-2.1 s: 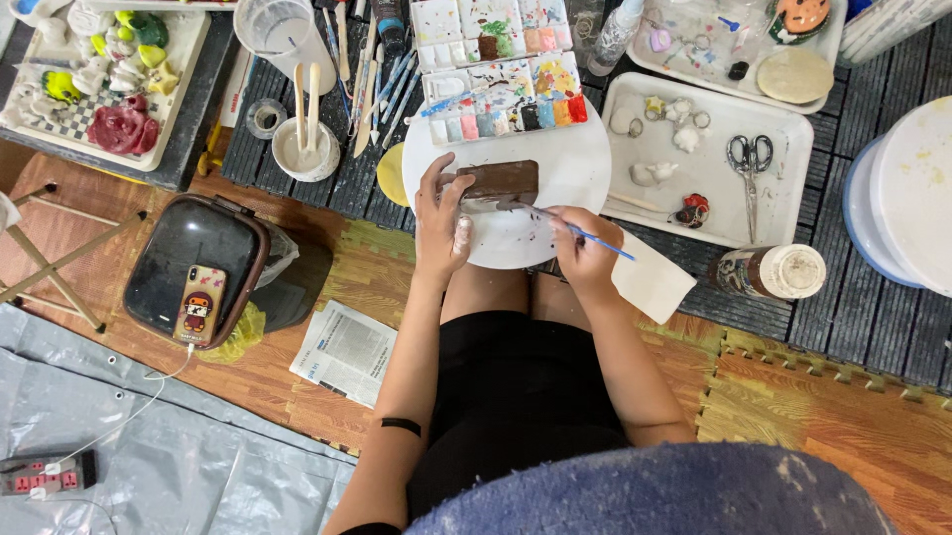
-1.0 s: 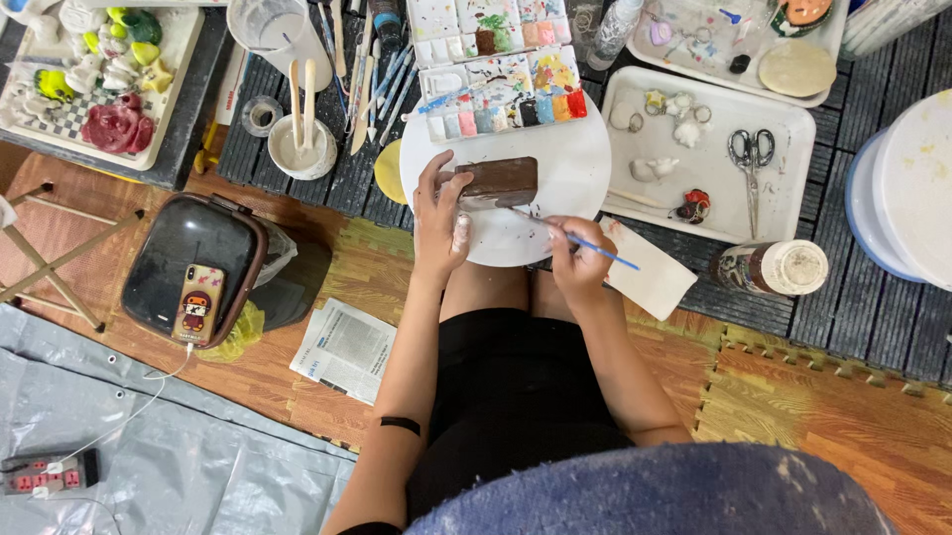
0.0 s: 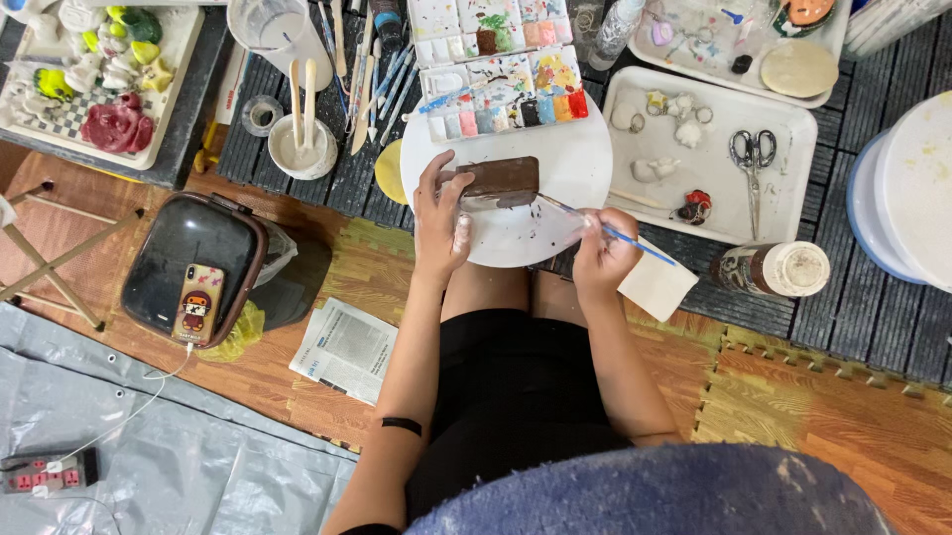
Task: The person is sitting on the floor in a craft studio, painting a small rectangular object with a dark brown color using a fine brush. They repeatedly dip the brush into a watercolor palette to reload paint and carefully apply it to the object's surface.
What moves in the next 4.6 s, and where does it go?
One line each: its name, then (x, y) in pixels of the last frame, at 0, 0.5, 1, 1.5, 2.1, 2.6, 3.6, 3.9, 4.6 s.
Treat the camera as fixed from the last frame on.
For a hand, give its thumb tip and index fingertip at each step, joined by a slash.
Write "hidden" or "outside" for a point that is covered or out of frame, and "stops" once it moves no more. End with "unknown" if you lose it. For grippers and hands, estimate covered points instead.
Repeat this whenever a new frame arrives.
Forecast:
blue-handled paintbrush: (607, 229) (574, 238) (546, 251) (555, 247) (590, 241) (594, 239) (573, 241) (554, 246) (530, 242)
right hand: (589, 218)/(594, 216) (556, 225)/(553, 222) (538, 241)/(536, 238) (548, 233)/(545, 230) (568, 224)/(570, 223) (571, 221)/(579, 223) (552, 222)/(556, 220) (539, 230)/(543, 225) (514, 230)/(519, 225)

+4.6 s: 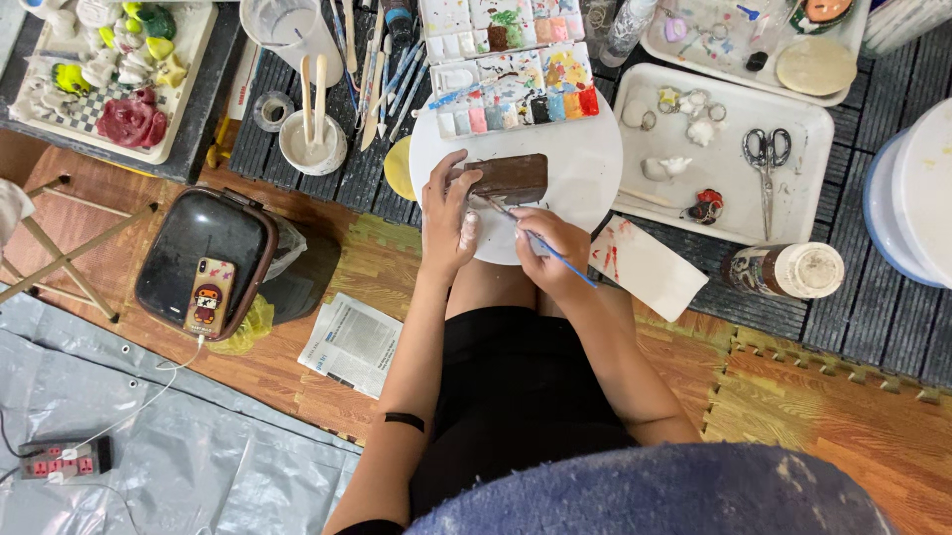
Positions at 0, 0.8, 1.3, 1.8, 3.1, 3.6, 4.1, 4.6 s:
blue-handled paintbrush: (537, 241) (557, 247) (660, 143) (548, 38) (528, 228) (514, 234) (510, 234) (513, 247)
left hand: (478, 211)/(478, 172) (480, 210)/(480, 172) (482, 206)/(481, 171) (478, 209)/(480, 172) (475, 213)/(477, 169) (470, 220)/(478, 168) (468, 230)/(477, 168) (465, 226)/(476, 168)
right hand: (521, 228)/(525, 223) (537, 236)/(542, 229) (634, 120)/(633, 125) (527, 39)/(528, 34) (506, 219)/(515, 215) (497, 228)/(504, 221) (492, 223)/(496, 219) (500, 233)/(499, 233)

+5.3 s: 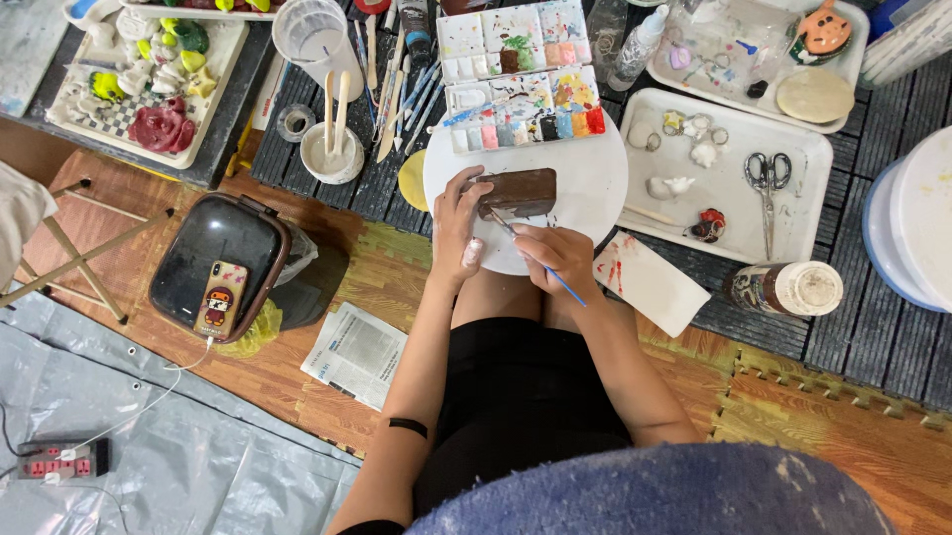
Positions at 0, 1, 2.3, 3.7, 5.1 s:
blue-handled paintbrush: (537, 259) (566, 219) (563, 249) (558, 257) (536, 254)
right hand: (522, 242)/(520, 239) (544, 210)/(540, 206) (544, 228)/(544, 226) (548, 246)/(539, 239) (527, 243)/(519, 236)

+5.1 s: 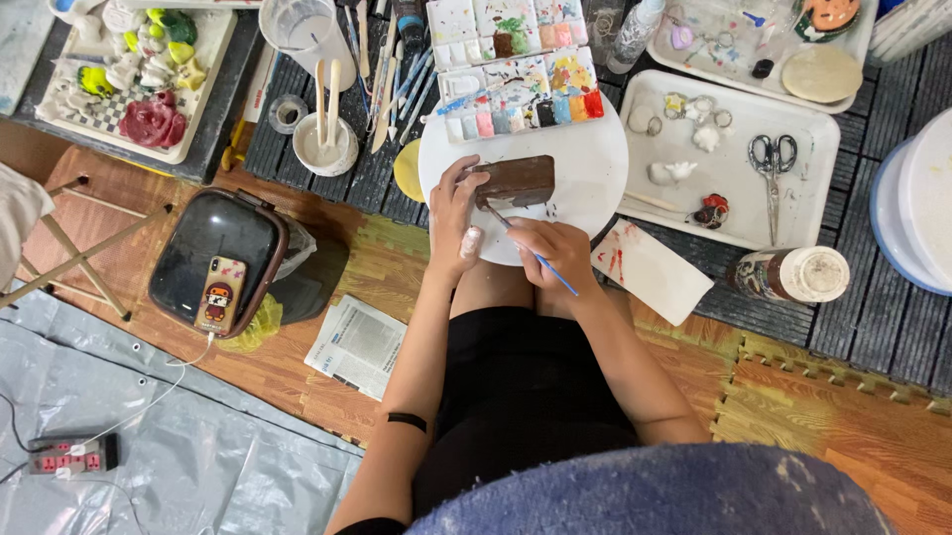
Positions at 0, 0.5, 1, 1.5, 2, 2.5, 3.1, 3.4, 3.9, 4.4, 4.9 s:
blue-handled paintbrush: (531, 248) (532, 251) (557, 247) (684, 149) (568, 30) (557, 35) (655, 134) (584, 232) (560, 232) (554, 238) (546, 239)
right hand: (522, 237)/(514, 230) (522, 239)/(514, 232) (545, 237)/(537, 229) (682, 144)/(662, 134) (560, 33)/(557, 30) (546, 37)/(547, 39) (625, 130)/(628, 125) (574, 227)/(583, 225) (551, 227)/(561, 225) (543, 233)/(549, 230) (537, 232)/(545, 231)

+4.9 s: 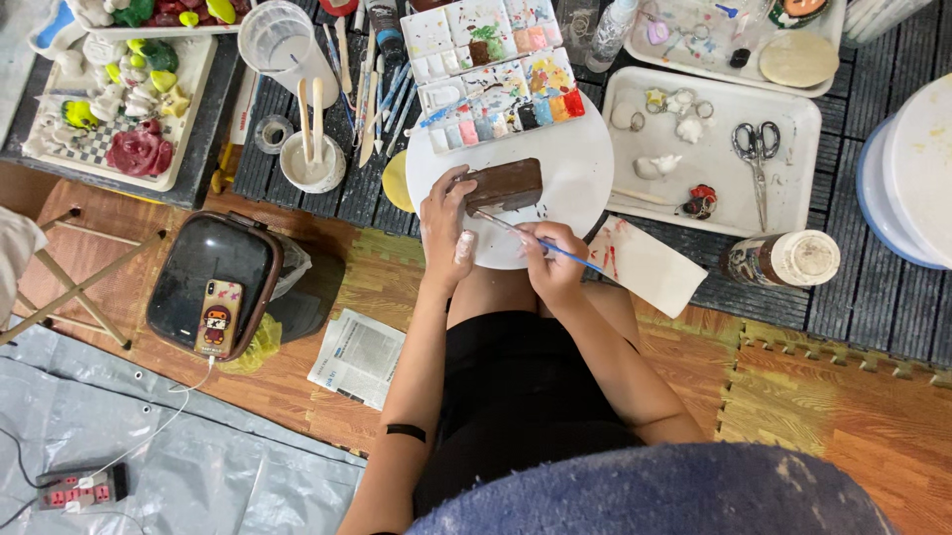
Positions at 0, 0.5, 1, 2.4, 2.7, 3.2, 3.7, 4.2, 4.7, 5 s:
blue-handled paintbrush: (538, 241) (526, 248) (548, 241) (553, 236) (562, 244) (569, 245) (575, 240) (571, 238) (574, 227) (585, 235)
right hand: (529, 235)/(537, 233) (516, 242)/(528, 244) (536, 233)/(540, 232) (541, 233)/(548, 229) (552, 238)/(560, 237) (559, 237)/(563, 234) (564, 234)/(573, 231) (555, 235)/(569, 230) (561, 226)/(573, 221) (568, 230)/(584, 225)

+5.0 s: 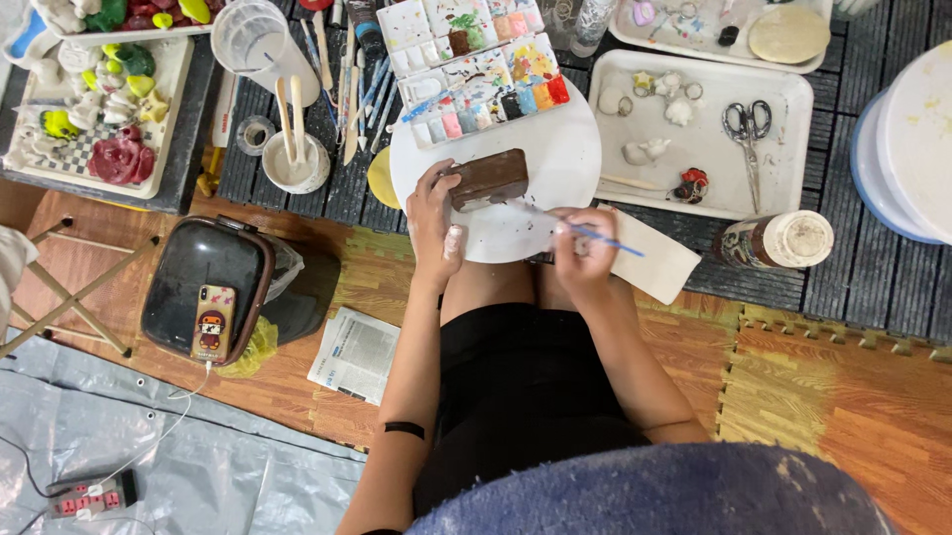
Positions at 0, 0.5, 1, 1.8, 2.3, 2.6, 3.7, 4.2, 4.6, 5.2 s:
blue-handled paintbrush: (576, 227) (540, 238) (537, 237) (538, 238) (549, 236) (569, 239) (624, 91) (502, 10) (502, 13) (637, 163)
left hand: (460, 221)/(456, 176) (458, 218)/(456, 174) (460, 220)/(458, 176) (462, 217)/(458, 173) (462, 219)/(458, 173) (463, 219)/(457, 174) (468, 223)/(462, 177) (473, 219)/(468, 174) (473, 216)/(469, 175) (502, 224)/(465, 176)
right hand: (558, 223)/(574, 218) (530, 235)/(539, 232) (525, 234)/(534, 232) (530, 237)/(538, 234) (540, 228)/(544, 227) (556, 235)/(567, 229) (611, 90)/(605, 79) (496, 15)/(497, 8) (498, 23)/(494, 14) (614, 154)/(621, 154)

